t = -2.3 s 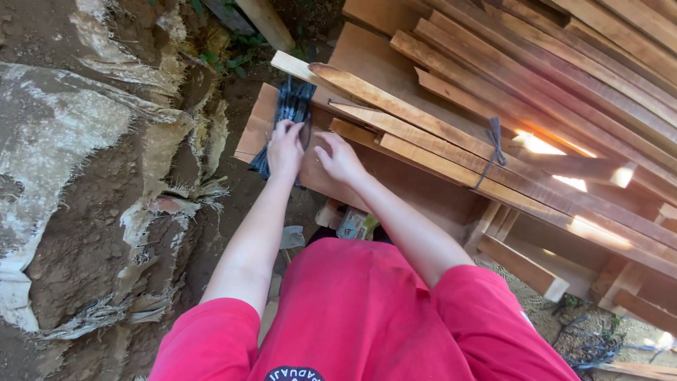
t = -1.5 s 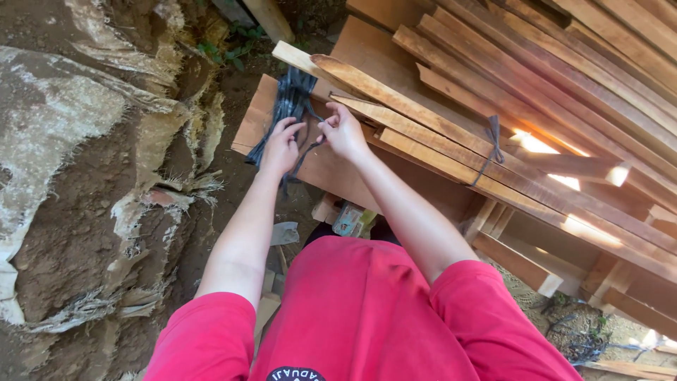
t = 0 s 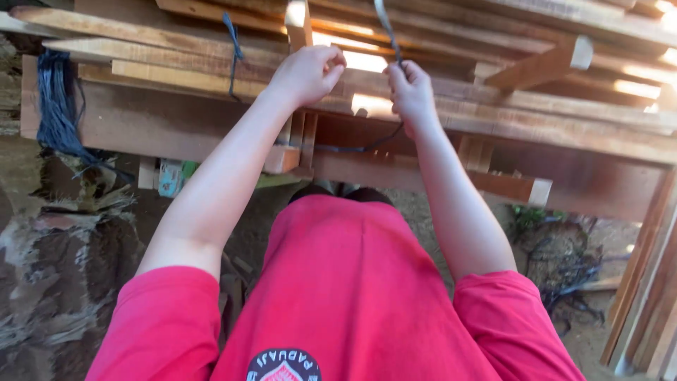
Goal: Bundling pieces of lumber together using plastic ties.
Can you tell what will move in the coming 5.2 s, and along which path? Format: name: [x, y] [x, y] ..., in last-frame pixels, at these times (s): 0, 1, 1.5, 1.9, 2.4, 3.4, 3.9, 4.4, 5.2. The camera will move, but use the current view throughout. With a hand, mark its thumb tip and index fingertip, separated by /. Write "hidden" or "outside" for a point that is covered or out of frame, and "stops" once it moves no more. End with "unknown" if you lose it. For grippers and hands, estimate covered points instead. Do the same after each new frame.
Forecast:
black plastic tie strip: [400, 125] [448, 42] [444, 49] [446, 49] [446, 50] [432, 96] [403, 139] [407, 133] [426, 117]
left hand: [335, 69]/[340, 70] [405, 107]/[421, 46] [413, 103]/[422, 42] [413, 106]/[419, 47] [410, 108]/[419, 49] [423, 69]/[416, 44] [414, 47]/[405, 48] [423, 64]/[401, 68] [430, 56]/[440, 45]
right hand: [391, 68]/[386, 74] [454, 58]/[455, 46] [449, 61]/[450, 45] [451, 62]/[452, 47] [452, 64]/[453, 48] [439, 111]/[431, 116] [405, 137]/[403, 143] [408, 132]/[400, 133] [425, 98]/[413, 125]

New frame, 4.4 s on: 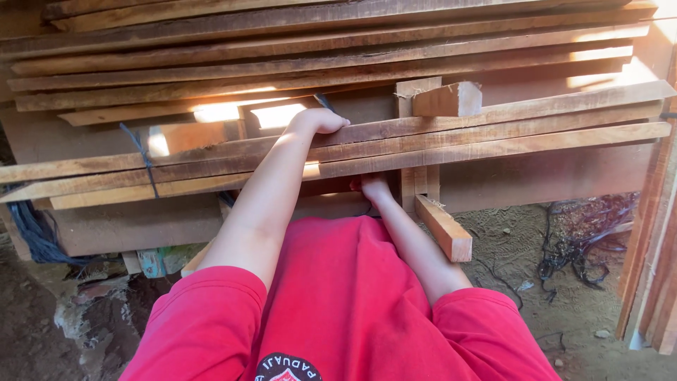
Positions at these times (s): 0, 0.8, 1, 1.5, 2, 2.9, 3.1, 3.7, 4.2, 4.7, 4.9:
black plastic tie strip: [354, 184] [357, 182] [354, 129] [353, 131] [354, 137] [352, 124] [336, 113] [342, 105] [346, 109] [352, 107] [323, 102]
left hand: [344, 128]/[331, 127] [345, 126]/[352, 113] [347, 129]/[352, 113] [345, 131]/[354, 115] [344, 129]/[353, 119] [346, 122]/[353, 118] [343, 121]/[350, 122] [338, 111]/[346, 104] [344, 106]/[353, 95] [364, 112]/[369, 113] [365, 114]/[369, 109]
right hand: [361, 174]/[355, 175] [354, 161]/[351, 186] [355, 161]/[355, 180] [350, 177]/[351, 186] [361, 78]/[360, 103] [378, 113]/[372, 100] [344, 140]/[349, 128] [352, 130]/[355, 127] [351, 133]/[355, 133] [352, 119]/[350, 127] [360, 113]/[352, 125]

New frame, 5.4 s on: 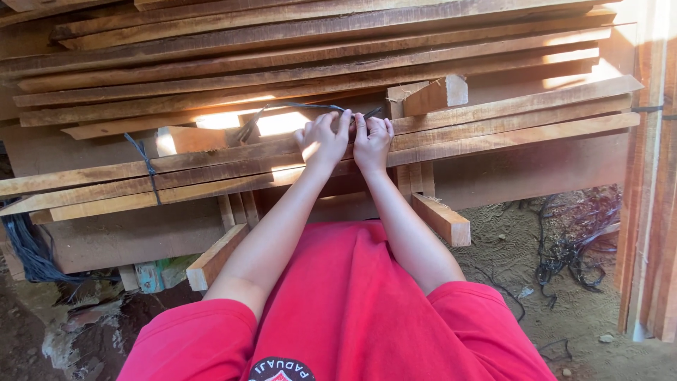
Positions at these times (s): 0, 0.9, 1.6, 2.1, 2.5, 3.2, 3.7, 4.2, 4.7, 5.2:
black plastic tie strip: [338, 109] [351, 115] [345, 113] [347, 116] [345, 115] [350, 129] [353, 122] [357, 128] [355, 132] [358, 126]
left hand: [352, 112]/[339, 117] [355, 121]/[357, 126] [354, 120]/[352, 121] [353, 117]/[351, 120] [349, 111]/[352, 117] [348, 124]/[341, 123] [352, 119]/[352, 130] [354, 109]/[348, 123] [361, 107]/[367, 118] [358, 112]/[364, 119]
right hand: [357, 115]/[353, 127] [359, 116]/[366, 117] [354, 128]/[354, 128] [352, 133]/[352, 129] [353, 124]/[350, 110] [350, 147]/[351, 152] [349, 150]/[349, 152] [361, 141]/[357, 152] [352, 155]/[352, 154] [363, 150]/[361, 156]

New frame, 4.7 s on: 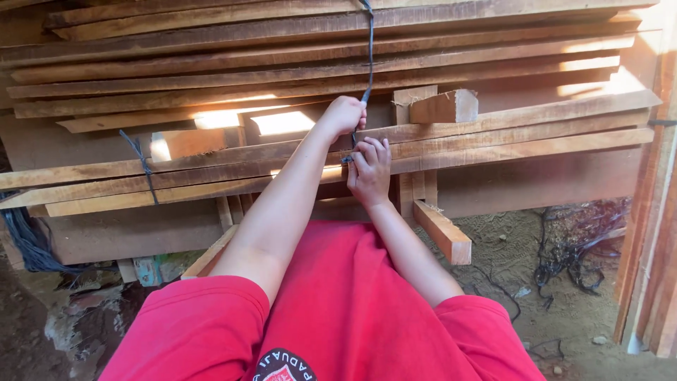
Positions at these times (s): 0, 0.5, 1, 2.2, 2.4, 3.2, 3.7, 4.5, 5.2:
black plastic tie strip: [354, 132] [358, 126] [357, 126] [357, 132] [357, 130] [361, 118] [356, 137] [354, 118] [351, 122]
left hand: [363, 105]/[368, 117] [359, 110]/[365, 118] [357, 107]/[362, 116] [358, 127]/[361, 132] [360, 127]/[361, 129] [345, 133]/[357, 131] [360, 128]/[359, 125] [356, 120]/[357, 116] [352, 107]/[349, 122]
right hand: [350, 158]/[350, 157] [362, 155]/[359, 161] [358, 140]/[355, 152] [354, 162]/[354, 155] [354, 162]/[354, 157] [361, 109]/[354, 120] [350, 159]/[352, 161] [355, 100]/[354, 102] [356, 124]/[355, 122]

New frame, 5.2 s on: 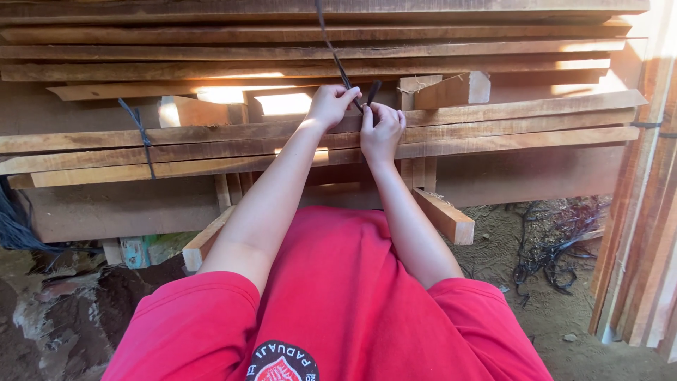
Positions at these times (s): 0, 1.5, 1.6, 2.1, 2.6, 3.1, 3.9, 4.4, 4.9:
left hand: [362, 91]/[357, 107] [359, 109]/[363, 107] [359, 106]/[361, 105] [359, 109]/[359, 108] [361, 108]/[362, 107] [363, 106]/[362, 106] [365, 98]/[363, 109] [365, 92]/[363, 98] [366, 86]/[368, 101]
right hand: [365, 108]/[365, 106] [367, 102]/[363, 103] [365, 104]/[364, 103] [365, 111]/[363, 104] [351, 117]/[363, 121] [367, 113]/[369, 109] [365, 107]/[372, 113] [360, 124]/[365, 131] [362, 129]/[364, 134]

